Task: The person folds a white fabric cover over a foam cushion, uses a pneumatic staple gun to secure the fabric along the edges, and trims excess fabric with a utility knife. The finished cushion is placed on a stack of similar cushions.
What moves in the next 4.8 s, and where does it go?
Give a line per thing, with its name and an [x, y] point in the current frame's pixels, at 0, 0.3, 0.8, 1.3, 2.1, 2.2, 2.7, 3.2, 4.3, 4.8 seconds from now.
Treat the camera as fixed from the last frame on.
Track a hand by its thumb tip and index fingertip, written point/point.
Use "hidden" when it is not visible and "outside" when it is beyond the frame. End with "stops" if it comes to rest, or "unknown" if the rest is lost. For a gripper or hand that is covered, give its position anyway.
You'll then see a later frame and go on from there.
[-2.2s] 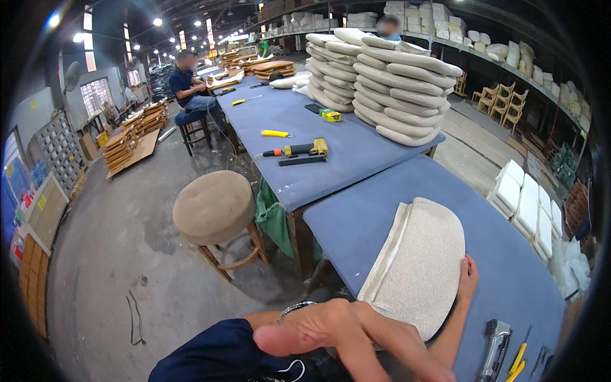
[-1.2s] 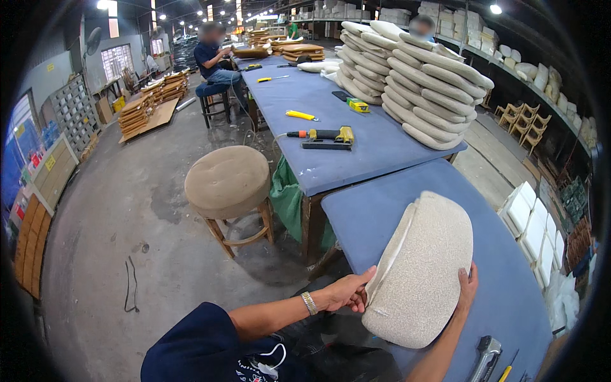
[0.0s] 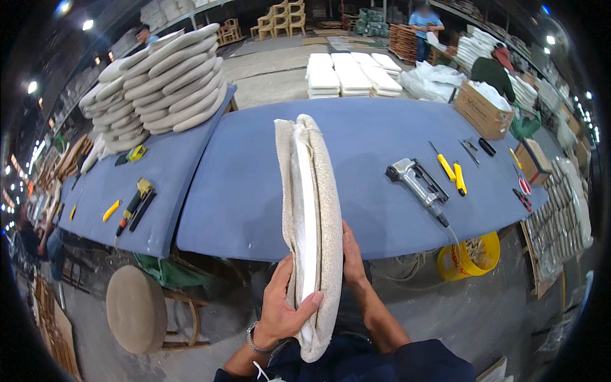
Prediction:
cream fabric-covered cushion: [311, 234] [320, 226] [313, 223] [295, 232] [318, 230] [333, 234] [339, 248] [316, 243] [322, 238] [317, 240]
large yellow and black utility knife: [459, 178] [459, 178] [459, 178] [459, 178] [474, 183] [466, 179] [461, 150] [398, 172] [362, 198] [362, 226]
left hand: [322, 295]/[303, 256] [324, 271]/[303, 228] [304, 138]/[298, 119] [296, 126]/[287, 125] [308, 129]/[304, 134] [323, 127]/[318, 130] [344, 138]/[341, 145] [305, 152]/[300, 158] [310, 157]/[307, 167] [293, 157]/[296, 169]
right hand: [345, 233]/[336, 220] [347, 226]/[343, 205] [306, 259]/[296, 245] [437, 183]/[443, 172] [472, 190]/[479, 178] [464, 179]/[470, 164] [463, 180]/[457, 147] [380, 159]/[373, 142] [343, 180]/[340, 170] [342, 212]/[338, 200]

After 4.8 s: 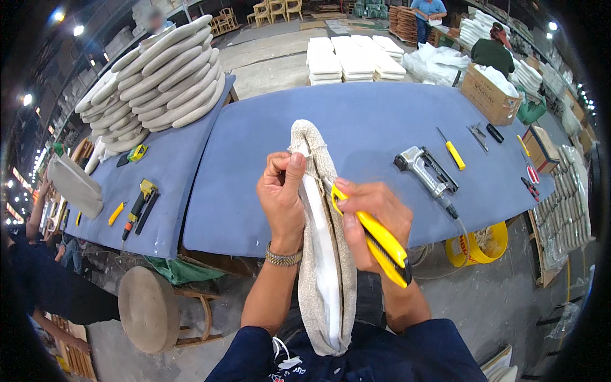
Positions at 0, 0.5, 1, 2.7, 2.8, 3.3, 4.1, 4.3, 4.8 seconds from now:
cream fabric-covered cushion: [325, 241] [340, 241] [332, 242] [339, 242] [328, 241] [344, 217] [316, 230] [322, 233] [344, 230]
large yellow and black utility knife: [372, 235] [397, 251] [389, 246] [394, 321] [387, 316] [405, 217] [371, 268] [375, 265] [395, 265]
thin strip of cream fabric: hidden hidden [311, 171] [312, 194] [299, 178] [308, 176] [319, 174] [322, 178] [338, 178]
left hand: [295, 155]/[300, 167] [325, 162]/[325, 164] [335, 168]/[330, 169] [282, 152]/[299, 165] [280, 132]/[296, 144] [326, 87]/[335, 93] [333, 181]/[313, 174] [336, 175]/[326, 181] [327, 164]/[329, 173]
right hand: [350, 215]/[346, 203] [374, 231]/[373, 221] [367, 223]/[365, 212] [374, 307]/[374, 301] [370, 301]/[370, 295] [385, 206]/[380, 195] [351, 244]/[348, 235] [357, 242]/[354, 232] [376, 243]/[375, 234]

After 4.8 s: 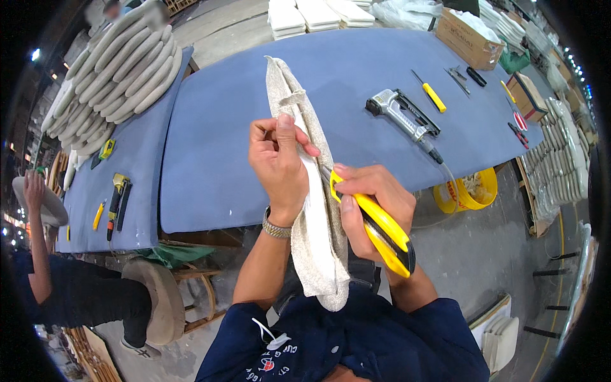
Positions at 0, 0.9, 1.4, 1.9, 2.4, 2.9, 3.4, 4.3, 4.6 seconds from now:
cream fabric-covered cushion: [313, 186] [320, 141] [307, 122] [296, 127] [305, 124] [308, 123] [301, 125] [307, 122] [309, 124]
large yellow and black utility knife: [372, 223] [401, 231] [378, 175] [350, 110] [349, 114] [373, 141] [364, 151] [383, 162] [378, 162]
thin strip of cream fabric: [298, 129] [277, 95] [280, 84] [260, 86] [276, 84] [279, 85] [292, 85] [301, 96] [306, 96]
left hand: [283, 115]/[288, 125] [241, 72]/[251, 81] [269, 74]/[274, 84] [251, 90]/[257, 101] [267, 81]/[272, 90] [265, 53]/[269, 63] [313, 99]/[318, 102] [311, 110]/[310, 124] [315, 108]/[315, 122]
right hand: [350, 198]/[346, 188] [373, 197]/[369, 185] [353, 157]/[350, 148] [326, 100]/[321, 91] [325, 104]/[323, 95] [345, 126]/[343, 118] [333, 135]/[333, 122] [359, 141]/[354, 129] [351, 142]/[348, 133]

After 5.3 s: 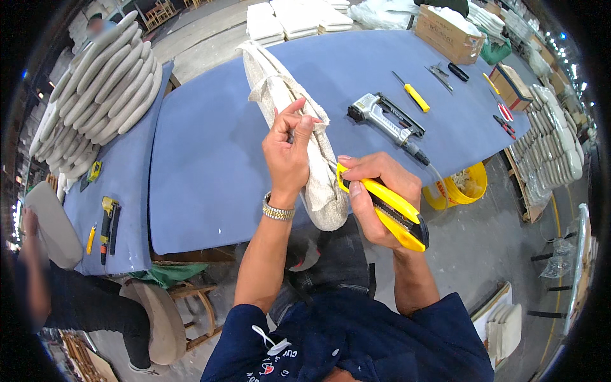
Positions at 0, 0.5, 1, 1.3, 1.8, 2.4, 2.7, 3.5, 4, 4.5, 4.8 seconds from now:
cream fabric-covered cushion: [298, 136] [306, 135] [269, 150] [258, 169] [253, 177] stops
large yellow and black utility knife: [382, 207] [391, 232] [439, 181] [439, 106] [412, 108] stops
thin strip of cream fabric: [301, 107] [310, 107] [242, 121] [218, 186] [378, 224] [365, 245] [359, 255] [383, 284] [371, 286] [386, 265] [373, 249]
left hand: [308, 117]/[313, 128] [315, 112]/[318, 127] [243, 120]/[249, 134] [214, 180]/[220, 188] [397, 193]/[380, 189] [377, 238]/[370, 235] [357, 235]/[349, 231] [229, 232]/[223, 218] [225, 236]/[218, 222] [220, 239]/[215, 224] [219, 239]/[214, 223]
right hand: [357, 183]/[352, 176] [366, 210]/[363, 201] [424, 159]/[420, 152] [433, 118]/[441, 103] [330, 208]/[313, 198] [381, 216]/[364, 216] [363, 236]/[361, 235] [380, 286]/[382, 287] [367, 285]/[372, 284] [381, 267]/[383, 271] [370, 255]/[373, 258]

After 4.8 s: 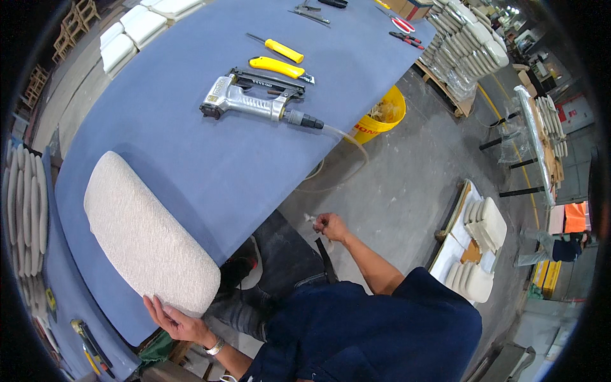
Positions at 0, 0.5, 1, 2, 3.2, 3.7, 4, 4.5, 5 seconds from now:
cream fabric-covered cushion: [151, 237] [151, 237] [150, 238] [163, 230] [96, 258] [140, 241] [140, 245] [146, 223] [180, 203]
silver pneumatic staple gun: [253, 98] [253, 98] [236, 95] [265, 65] stops
left hand: [164, 310]/[151, 298] [166, 309]/[154, 296] [170, 305]/[157, 294] [125, 182]/[110, 175] [144, 288]/[102, 299] [156, 256]/[110, 235] [72, 227]/[72, 198] [91, 212]/[73, 194] [143, 170]/[130, 179]
right hand: [313, 228]/[318, 229] [399, 138]/[406, 131] [276, 117]/[261, 99] [192, 129]/[189, 107] [191, 122]/[188, 110] [91, 191]/[83, 182] [85, 206]/[73, 193] [75, 163]/[71, 158] [207, 112]/[208, 107]

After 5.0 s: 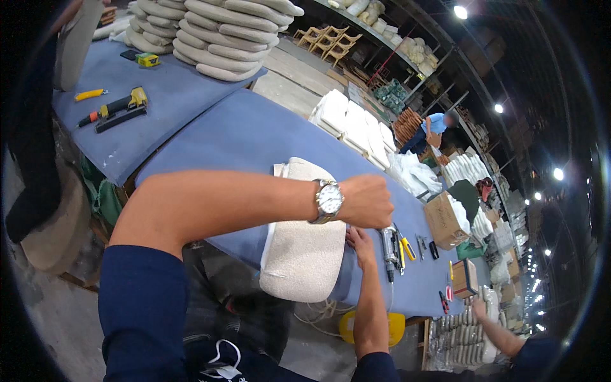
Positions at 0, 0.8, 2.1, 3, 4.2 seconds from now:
cream fabric-covered cushion: [304, 231] [304, 231] [301, 233] [284, 202] [294, 215]
left hand: [371, 220]/[364, 212] [316, 205]/[316, 183] [304, 218]/[304, 197] [290, 151]/[292, 140] [320, 243]/[313, 203]
right hand: [351, 228]/[349, 225] [345, 231]/[342, 231] [307, 230]/[320, 212] [300, 196]/[308, 167] [346, 203]/[335, 179]

